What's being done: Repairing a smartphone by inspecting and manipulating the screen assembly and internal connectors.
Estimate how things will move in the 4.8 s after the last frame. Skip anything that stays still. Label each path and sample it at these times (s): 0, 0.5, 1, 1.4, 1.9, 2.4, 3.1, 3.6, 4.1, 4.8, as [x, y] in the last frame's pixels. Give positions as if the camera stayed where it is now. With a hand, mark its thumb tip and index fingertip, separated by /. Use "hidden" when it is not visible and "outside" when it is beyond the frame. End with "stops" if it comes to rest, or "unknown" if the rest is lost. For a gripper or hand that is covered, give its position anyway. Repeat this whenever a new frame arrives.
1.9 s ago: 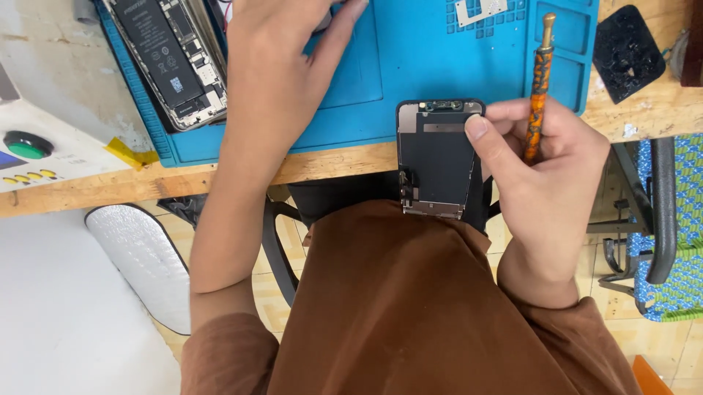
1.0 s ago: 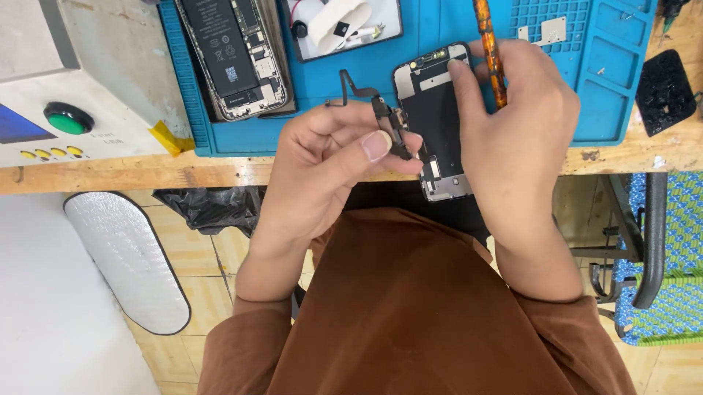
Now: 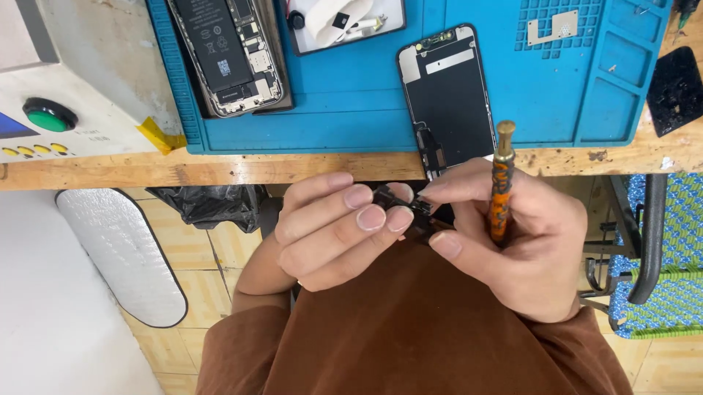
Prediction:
orange-handled precision knife: [501, 187] [517, 179] [524, 200] [544, 198] [538, 198] [502, 201] [506, 173] [505, 164] [500, 165] [496, 173]
black earpiece speaker flex cable: [404, 206] [422, 198] [423, 192] [428, 189] [427, 186] [415, 178] [417, 176] [412, 167] [427, 169] [420, 167]
left hand: [400, 205]/[398, 224] [402, 204]/[386, 188] [423, 204]/[412, 172] [429, 200]/[416, 162] [424, 195]/[413, 159] [427, 187]/[409, 154] [420, 186]/[401, 159] [418, 179]/[403, 149] [412, 175]/[405, 159] [407, 175]/[394, 166]
right hand: [432, 230]/[433, 193] [446, 197]/[452, 177] [449, 187]/[464, 173] [456, 197]/[474, 180] [456, 200]/[469, 178] [440, 186]/[454, 174] [437, 173]/[451, 164] [439, 166]/[453, 159] [436, 167]/[451, 158] [438, 174]/[446, 163]

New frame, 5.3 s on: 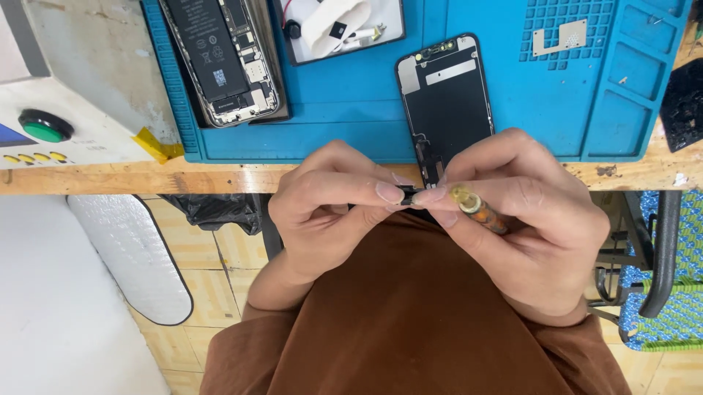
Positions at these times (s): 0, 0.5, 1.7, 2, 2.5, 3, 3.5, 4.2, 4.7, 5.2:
phone screen assembly: [446, 110] [446, 110] [446, 110] [446, 110] [446, 110] [446, 110] [446, 110] [460, 141] [481, 236] [478, 259]
orange-handled precision knife: [479, 210] [492, 204] [499, 241] [499, 237] [485, 220] [521, 179] [535, 192] [617, 208] [639, 267] [648, 292]
black earpiece speaker flex cable: [408, 196] [407, 205] [404, 235] [404, 238] [403, 224] [359, 160] [354, 125] stops
left hand: [396, 201]/[390, 194] [403, 221]/[397, 217] [394, 246]/[401, 255] [402, 258]/[406, 254] [396, 242]/[396, 231] [378, 162]/[365, 140] [368, 132]/[341, 95] [401, 119]/[395, 86] [433, 221]/[441, 192] [435, 243]/[434, 205]
right hand: [430, 203]/[434, 192] [440, 212]/[441, 200] [449, 245]/[440, 235] [448, 239]/[440, 232] [441, 230]/[435, 219] [499, 179]/[484, 170] [483, 198]/[527, 228] [534, 202]/[559, 239] [524, 266]/[582, 277] [512, 286]/[579, 297]

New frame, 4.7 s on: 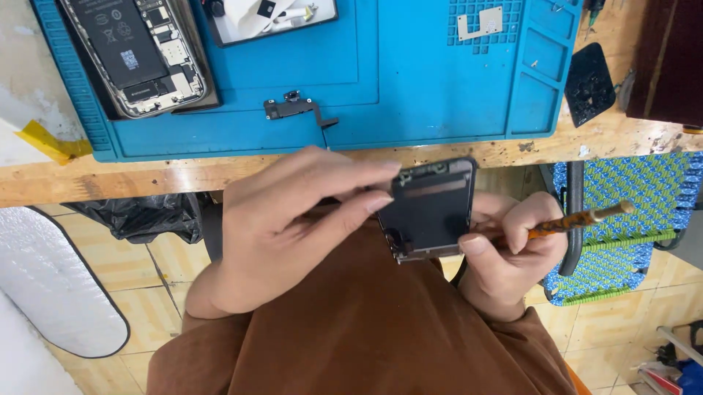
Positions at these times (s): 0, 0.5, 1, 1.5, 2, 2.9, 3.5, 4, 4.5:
phone screen assembly: [428, 211] [427, 232] [426, 229] [421, 207] [431, 181] [427, 165] stops
orange-handled precision knife: [560, 225] [568, 245] [576, 255] [556, 248] [539, 208] [523, 181] [523, 180] [518, 181] [514, 179]
left hand: [383, 199]/[388, 168] [386, 220]/[382, 180] [385, 214]/[384, 176] [401, 165]/[397, 139] [423, 132]/[421, 106] [411, 118]/[415, 99] [414, 125]/[419, 97] [411, 125]/[417, 98] [410, 118]/[417, 95]
right hand: [468, 236]/[516, 240] [459, 257]/[515, 258] [456, 263]/[515, 258] [443, 239]/[501, 247] [439, 217]/[496, 225] [437, 203]/[488, 199] [437, 195]/[491, 205] stops

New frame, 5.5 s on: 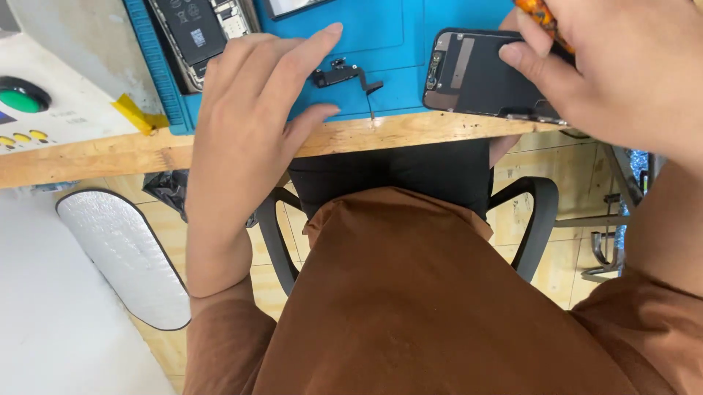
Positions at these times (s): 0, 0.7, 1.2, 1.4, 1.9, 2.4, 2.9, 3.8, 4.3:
phone screen assembly: [500, 77] [459, 72] [446, 69] [464, 62] [487, 45] [452, 48] [451, 29] [435, 35] [441, 32]
orange-handled precision knife: [544, 20] [447, 12] [567, 107] [626, 153] [646, 161] [667, 183] [605, 188] [515, 157] [517, 151]
left hand: [334, 91]/[330, 33] [302, 74]/[304, 56] [389, 128]/[378, 74] [421, 125]/[406, 70] [471, 104]/[454, 35] [453, 109]/[404, 55] [491, 76]/[423, 32] [418, 59]/[430, 72] [424, 60]/[425, 83]
right hand: [514, 46]/[553, 44] [466, 28]/[494, 32] unknown

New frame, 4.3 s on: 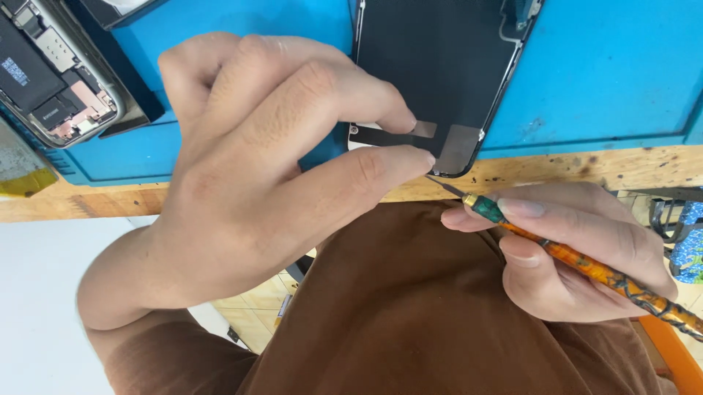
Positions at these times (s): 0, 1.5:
orange-handled precision knife: [577, 261] [555, 269]
right hand: [505, 247]/[500, 204] [488, 250]/[484, 209]

